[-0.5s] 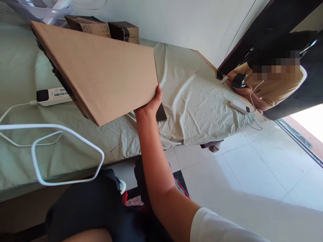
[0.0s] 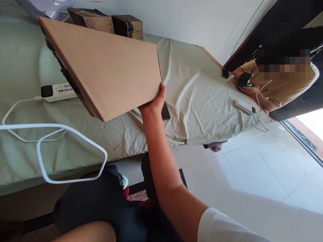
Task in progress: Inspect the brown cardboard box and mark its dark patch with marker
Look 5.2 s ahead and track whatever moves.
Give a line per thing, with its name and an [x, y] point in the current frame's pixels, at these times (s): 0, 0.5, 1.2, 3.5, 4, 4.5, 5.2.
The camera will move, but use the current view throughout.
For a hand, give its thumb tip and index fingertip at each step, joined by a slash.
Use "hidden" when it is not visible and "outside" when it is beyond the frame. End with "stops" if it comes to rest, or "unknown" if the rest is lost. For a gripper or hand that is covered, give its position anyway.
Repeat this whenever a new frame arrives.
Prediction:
brown cardboard box with dark patch: [100, 65] [95, 60] [81, 74] [104, 91] [114, 98] [110, 98] [108, 98]

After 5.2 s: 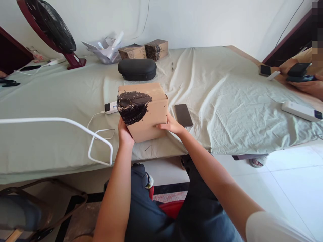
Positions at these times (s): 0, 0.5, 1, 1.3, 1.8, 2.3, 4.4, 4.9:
brown cardboard box with dark patch: [143, 111] [144, 112] [145, 112] [144, 111] [140, 110] [136, 110] [140, 110] [140, 112]
black marker pen: hidden hidden hidden hidden hidden [161, 103] [187, 111] hidden
left hand: [124, 116]/[130, 114] [125, 114]/[137, 112] [132, 121]/[132, 108] [131, 121]/[132, 108] [129, 121]/[119, 105] [123, 122]/[118, 107] [128, 121]/[125, 107] [127, 122]/[123, 107]
right hand: [155, 127]/[155, 101] [156, 117]/[158, 98] [158, 113]/[158, 98] [165, 108]/[158, 97] [163, 115]/[166, 108] [166, 107]/[164, 111] [184, 105]/[186, 108] [175, 114]/[187, 108]

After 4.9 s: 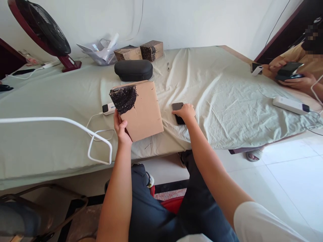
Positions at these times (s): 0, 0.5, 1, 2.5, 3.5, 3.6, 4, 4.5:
black marker pen: hidden hidden hidden [172, 114] [167, 112] [168, 108] [165, 115] [164, 117]
right hand: [173, 113]/[184, 106] [173, 112]/[184, 106] [174, 109]/[183, 106] [165, 103]/[168, 96] [163, 111]/[171, 89] [163, 109]/[173, 86] [159, 110]/[168, 91] [154, 115]/[164, 94]

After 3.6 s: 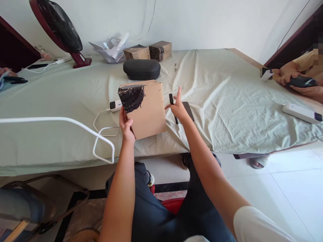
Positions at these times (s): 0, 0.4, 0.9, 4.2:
brown cardboard box with dark patch: [143, 109] [144, 110] [143, 110] [135, 107]
black marker pen: [174, 109] [171, 115] [170, 117] [184, 85]
left hand: [131, 120]/[126, 105] [131, 120]/[126, 105] [131, 120]/[125, 105] [147, 132]/[113, 111]
right hand: [170, 109]/[181, 86] [165, 110]/[176, 91] [160, 114]/[171, 94] [182, 88]/[177, 72]

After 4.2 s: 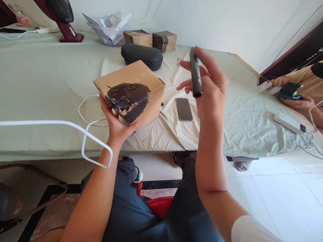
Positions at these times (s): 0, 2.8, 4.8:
black marker pen: [195, 73] [163, 110] [163, 110]
right hand: [193, 75]/[191, 54] [182, 109]/[189, 104] [185, 100]/[183, 100]

